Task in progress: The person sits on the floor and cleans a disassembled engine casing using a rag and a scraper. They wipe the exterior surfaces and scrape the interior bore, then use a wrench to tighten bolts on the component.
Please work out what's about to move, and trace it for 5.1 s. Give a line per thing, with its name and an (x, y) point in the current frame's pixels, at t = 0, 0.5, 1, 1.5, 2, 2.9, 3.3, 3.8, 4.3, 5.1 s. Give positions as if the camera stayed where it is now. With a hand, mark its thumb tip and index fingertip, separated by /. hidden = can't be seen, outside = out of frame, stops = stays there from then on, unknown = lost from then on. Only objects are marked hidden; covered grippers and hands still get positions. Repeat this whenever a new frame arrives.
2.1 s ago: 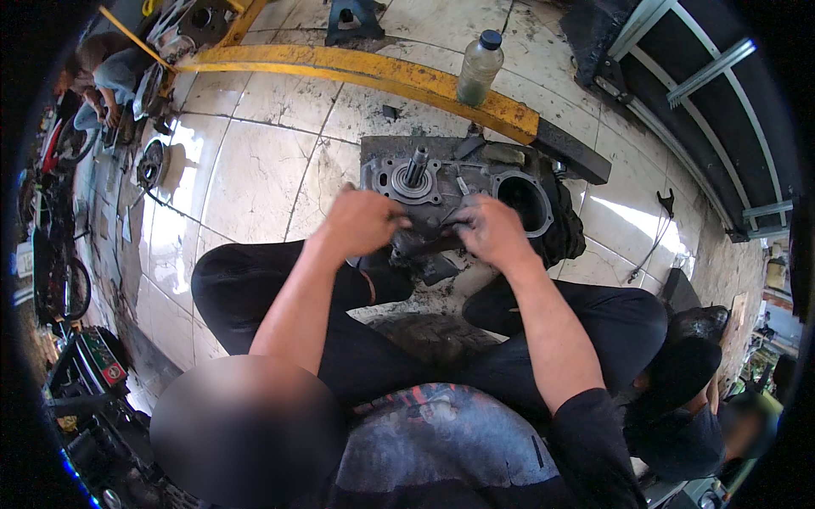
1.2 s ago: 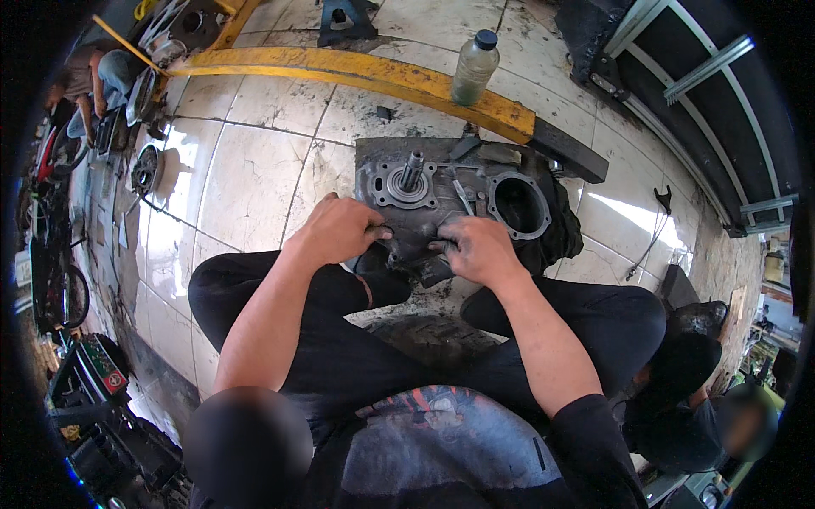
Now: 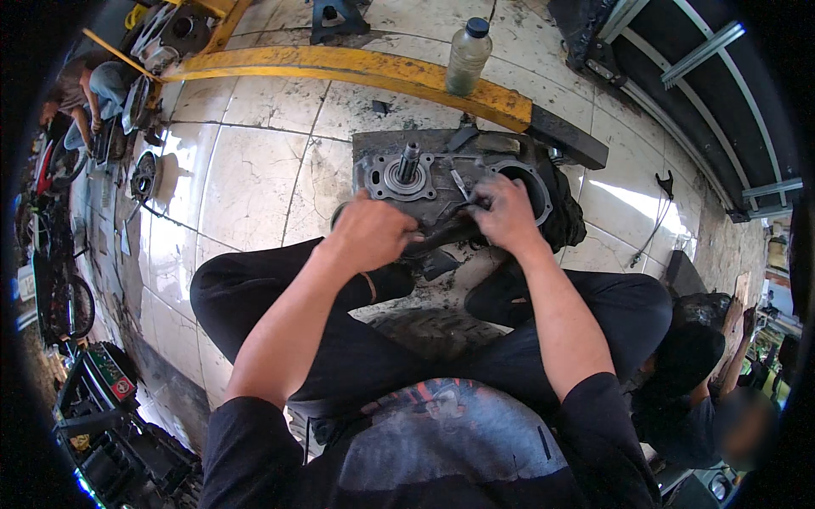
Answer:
dark strip of sandpaper: (444, 224) (420, 227) (438, 231) (432, 222) (419, 230) (410, 212) (413, 211) (436, 223) (410, 231) (401, 266)
left hand: (413, 238)/(406, 233) (390, 222)/(374, 224) (411, 249)/(396, 244) (400, 219)/(388, 216) (394, 226)/(378, 220) (389, 205)/(378, 202) (386, 211)/(367, 229) (409, 232)/(390, 244) (390, 233)/(375, 239) (377, 267)/(360, 264)
right hand: (471, 213)/(470, 194) (453, 231)/(451, 210) (466, 218)/(465, 199) (464, 223)/(466, 210) (454, 224)/(450, 212) (448, 222)/(445, 211) (442, 209)/(451, 200) (452, 212)/(455, 215) (437, 224)/(443, 222) (426, 281)/(439, 275)

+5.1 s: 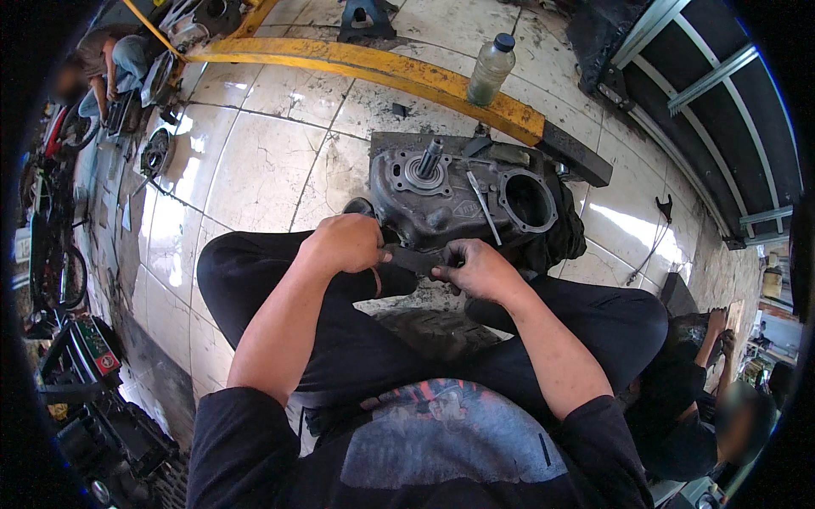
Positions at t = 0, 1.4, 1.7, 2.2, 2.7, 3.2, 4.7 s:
dark strip of sandpaper: (411, 260) (390, 196) (372, 187) (372, 170) (376, 156) (381, 153) (377, 165)
left hand: (389, 258)/(371, 254) (377, 173)/(376, 180) (367, 169)/(360, 172) (376, 169)/(355, 166) (377, 165)/(365, 152) (388, 153)/(372, 144) (380, 166)/(367, 150)
right hand: (435, 276)/(447, 272) (415, 225)/(423, 215) (475, 249)/(480, 230) (466, 267)/(472, 237) (460, 267)/(464, 236) (459, 273)/(472, 249) (466, 279)/(465, 266)

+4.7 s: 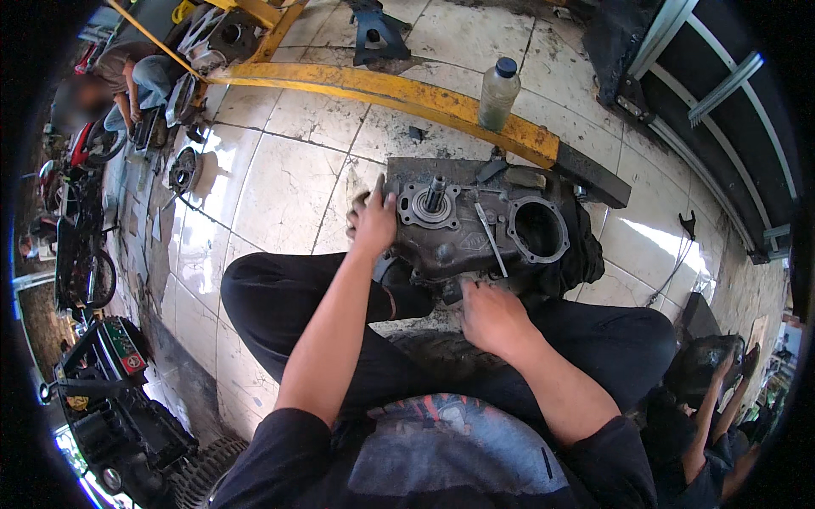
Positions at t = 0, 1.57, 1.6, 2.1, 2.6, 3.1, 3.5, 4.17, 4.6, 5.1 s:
dark strip of sandpaper: (390, 195) (392, 175) (391, 176) (388, 179) (393, 190) (389, 204) (387, 209) (384, 199) (365, 190) (319, 149)
left hand: (392, 196)/(380, 179) (398, 184)/(384, 164) (398, 186)/(384, 166) (393, 186)/(380, 169) (394, 189)/(374, 173) (389, 206)/(372, 192) (386, 213)/(366, 201) (375, 200)/(364, 195) (353, 169)/(357, 185) (321, 141)/(316, 144)
right hand: (471, 309)/(472, 296) (471, 313)/(470, 300) (472, 314)/(470, 301) (471, 314)/(468, 301) (477, 314)/(475, 302) (468, 318)/(465, 301) (470, 322)/(468, 306) (470, 320)/(465, 301) (487, 258)/(500, 245) (521, 237)/(526, 229)

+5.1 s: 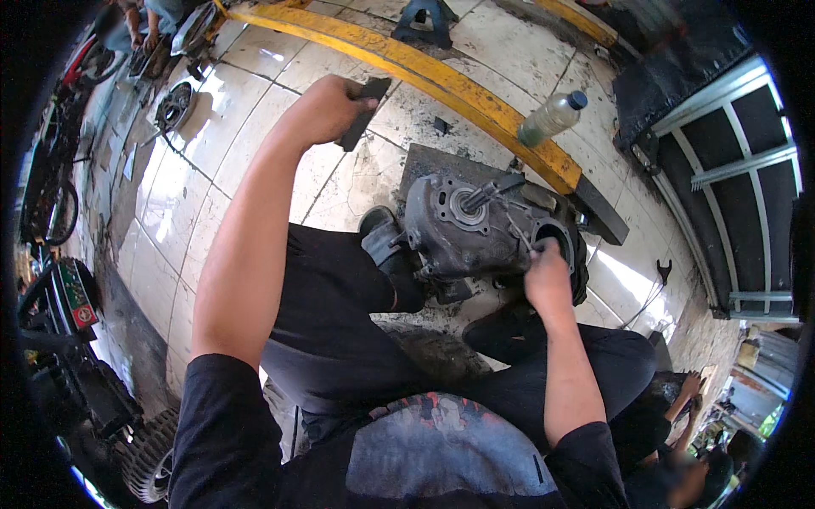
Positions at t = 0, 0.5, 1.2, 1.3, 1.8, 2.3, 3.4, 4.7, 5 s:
dark strip of sandpaper: (364, 113) (364, 118) (358, 117) (360, 111) (361, 116) (367, 118) (357, 128) stops
small wire brush with a pale handle: (521, 235) (492, 174) hidden hidden hidden hidden (531, 243) (488, 173) (500, 173)
left hand: (372, 105)/(361, 107) (369, 117)/(364, 113) (363, 114)/(357, 111) (364, 114)/(359, 109) (363, 115)/(356, 113) (372, 117)/(365, 112) (362, 127)/(354, 126) (373, 133)/(358, 124) (368, 132)/(358, 127)
right hand: (538, 254)/(542, 247) (494, 194)/(492, 184) (479, 192)/(477, 189) (467, 201)/(468, 201) (483, 159)/(487, 163) (471, 193)/(474, 194) (544, 249)/(537, 240) (497, 176)/(494, 172) (516, 171)/(511, 167)

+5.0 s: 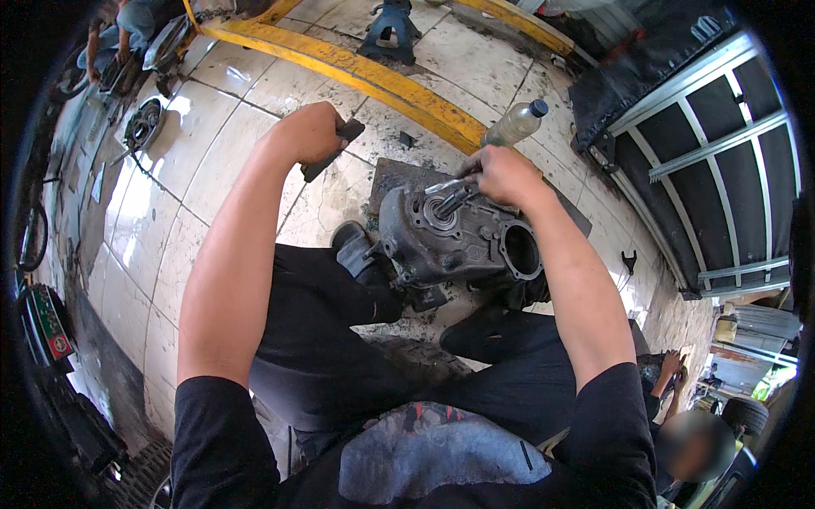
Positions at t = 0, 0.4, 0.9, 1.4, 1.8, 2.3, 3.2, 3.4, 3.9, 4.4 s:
dark strip of sandpaper: (334, 149) (331, 148) (330, 151) (327, 159) (337, 158) (337, 155) (330, 160) (330, 162) stops
small wire brush with a pale handle: (466, 181) (495, 176) (487, 250) (493, 235) (484, 237) (462, 228) (490, 238) (515, 231) (558, 226) (559, 226)
right hand: (482, 178)/(476, 175) (505, 181)/(499, 172) (497, 254)/(493, 243) (506, 246)/(497, 230) (486, 247)/(481, 238) (473, 246)/(468, 241) (507, 247)/(504, 247) (521, 245)/(520, 245) (540, 238)/(538, 240) (543, 238)/(540, 239)

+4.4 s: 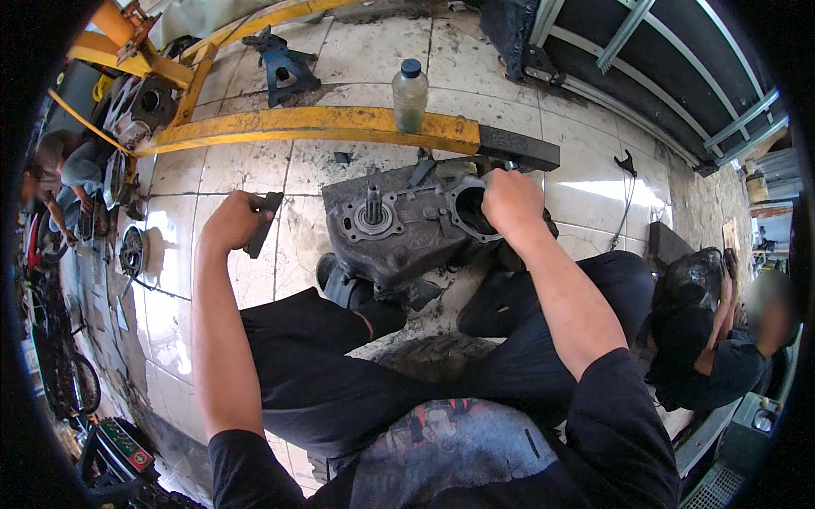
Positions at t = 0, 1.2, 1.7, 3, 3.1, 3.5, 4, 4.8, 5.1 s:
dark strip of sandpaper: (265, 224) (265, 222) (269, 220) (270, 217) (270, 217) (272, 220) (357, 242) (342, 246) (339, 247)
small wire brush with a pale handle: (508, 168) (467, 203) (447, 191) (427, 177) (422, 190) (453, 127) (455, 205) (454, 212) (444, 194)
left hand: (268, 215)/(265, 207) (267, 215)/(262, 208) (272, 212)/(268, 204) (273, 212)/(266, 204) (273, 212)/(267, 203) (276, 215)/(270, 208) (362, 240)/(350, 224) (336, 238)/(324, 223) (331, 239)/(315, 232)
right hand: (495, 189)/(496, 191) (483, 210)/(482, 205) (453, 209)/(451, 202) (453, 203)/(442, 182) (448, 208)/(440, 195) (468, 153)/(467, 144) (470, 216)/(470, 214) (463, 221)/(469, 218) (456, 206)/(461, 200)

